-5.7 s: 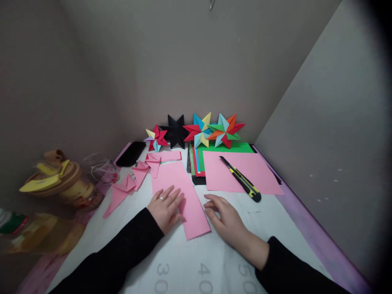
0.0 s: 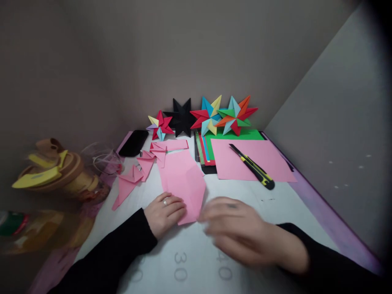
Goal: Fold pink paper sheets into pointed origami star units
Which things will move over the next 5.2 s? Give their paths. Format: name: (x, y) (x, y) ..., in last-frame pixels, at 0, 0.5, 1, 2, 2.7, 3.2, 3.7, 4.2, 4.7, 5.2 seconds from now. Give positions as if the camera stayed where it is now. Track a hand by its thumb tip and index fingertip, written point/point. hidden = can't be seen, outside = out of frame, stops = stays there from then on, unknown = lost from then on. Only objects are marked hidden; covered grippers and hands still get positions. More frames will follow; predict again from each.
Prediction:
left hand: (179, 213)/(188, 210) (182, 222)/(188, 216) (192, 205)/(183, 207) (192, 197)/(184, 201) (189, 196)/(184, 200) (190, 197)/(184, 200) (188, 197)/(181, 203) stops
right hand: (209, 235)/(199, 225) (206, 218)/(195, 207) (212, 228)/(199, 221) (213, 233)/(197, 218) (217, 235)/(200, 222) (218, 234)/(199, 217) (213, 240)/(198, 219) (215, 246)/(195, 215) (214, 246)/(195, 216) (216, 251)/(195, 221)

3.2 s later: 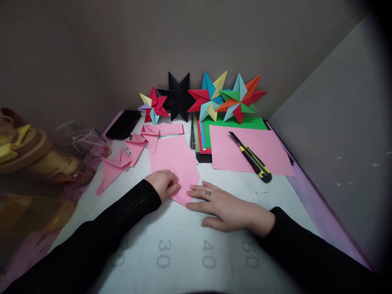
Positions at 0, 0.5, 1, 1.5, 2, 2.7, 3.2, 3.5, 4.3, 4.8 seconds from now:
left hand: (179, 185)/(173, 189) (177, 186)/(169, 191) (176, 186)/(170, 190) (176, 185)/(171, 190) (176, 185)/(169, 188) (172, 233)/(173, 199) (183, 226)/(184, 197) (178, 225)/(184, 204) (177, 233)/(192, 216) (175, 263)/(188, 219)
right hand: (204, 225)/(187, 207) (199, 230)/(185, 209) (199, 237)/(182, 205) (199, 237)/(182, 206) (201, 242)/(182, 211) (202, 260)/(181, 219) (198, 243)/(181, 214) (197, 216)/(187, 202) (197, 225)/(185, 209) (198, 226)/(187, 214)

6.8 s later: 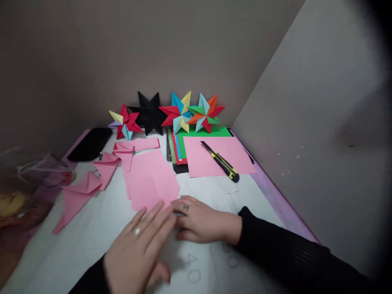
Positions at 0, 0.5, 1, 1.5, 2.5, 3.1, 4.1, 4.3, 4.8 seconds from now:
pink origami paper sheet: (157, 192) (160, 198) (161, 197) (171, 213) (160, 203) (157, 199) (154, 227) (161, 229) (160, 204)
left hand: (163, 266)/(167, 226) (164, 252)/(151, 209) (163, 252)/(151, 209) (140, 221)/(130, 200) (142, 225)/(144, 216) (142, 215)/(129, 210) (152, 231)/(156, 223) (153, 234)/(158, 230) (155, 208)/(160, 206)
right hand: (177, 240)/(166, 223) (177, 233)/(166, 215) (181, 216)/(172, 197) (188, 198)/(187, 191) (187, 201)/(189, 199) (187, 198)/(187, 192) (178, 220)/(172, 224) (177, 225)/(169, 230) (169, 203)/(161, 208)

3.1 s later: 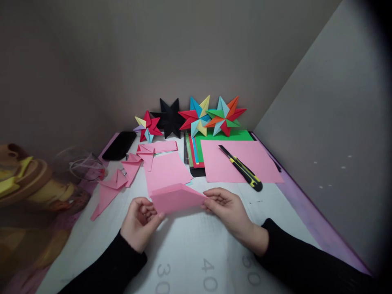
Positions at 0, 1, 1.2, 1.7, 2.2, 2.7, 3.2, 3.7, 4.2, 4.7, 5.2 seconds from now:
pink origami paper sheet: (176, 199) (174, 226) (180, 229) (181, 204) (184, 188) (176, 185) (183, 193) (167, 188) (180, 191) (186, 205) (186, 203)
left hand: (162, 213)/(150, 206) (172, 229)/(175, 222) (173, 233)/(177, 229) (176, 208)/(180, 206) (172, 188)/(174, 192) (170, 189)/(171, 182) (181, 194)/(184, 194) (167, 182)/(168, 186) (175, 186)/(176, 189) (184, 190)/(179, 199) (182, 188)/(175, 197)
right hand: (205, 202)/(205, 196) (196, 223)/(191, 226) (195, 227)/(188, 231) (190, 205)/(183, 209) (205, 185)/(196, 191) (206, 178)/(201, 183) (190, 192)/(186, 196) (216, 163)/(214, 169) (203, 170)/(202, 175) (186, 186)/(193, 192) (188, 184)/(194, 190)

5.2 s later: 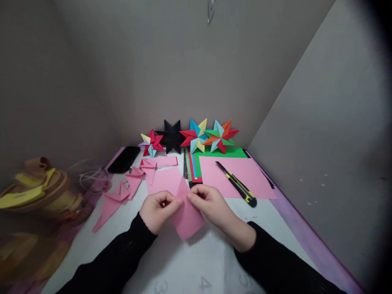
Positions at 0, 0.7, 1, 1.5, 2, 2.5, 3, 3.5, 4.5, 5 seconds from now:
pink origami paper sheet: (186, 213) (172, 194) (189, 202) (193, 206) (196, 210) (185, 192) (191, 187) (195, 191) (188, 187) (193, 199)
left hand: (183, 199)/(177, 208) (157, 176)/(151, 187) (166, 183)/(167, 179) (171, 196)/(174, 180) (172, 192)/(171, 193) (164, 184)/(164, 183) (160, 186)/(165, 181) (165, 196)/(168, 192) (169, 196)/(168, 200) (171, 196)/(167, 198)
right hand: (188, 196)/(194, 202) (195, 189)/(196, 189) (190, 194)/(191, 189) (192, 194)/(191, 193) (192, 192)/(189, 192) (197, 183)/(193, 181) (202, 182)/(198, 173) (201, 196)/(196, 190) (203, 190)/(205, 184) (203, 192)/(210, 196)

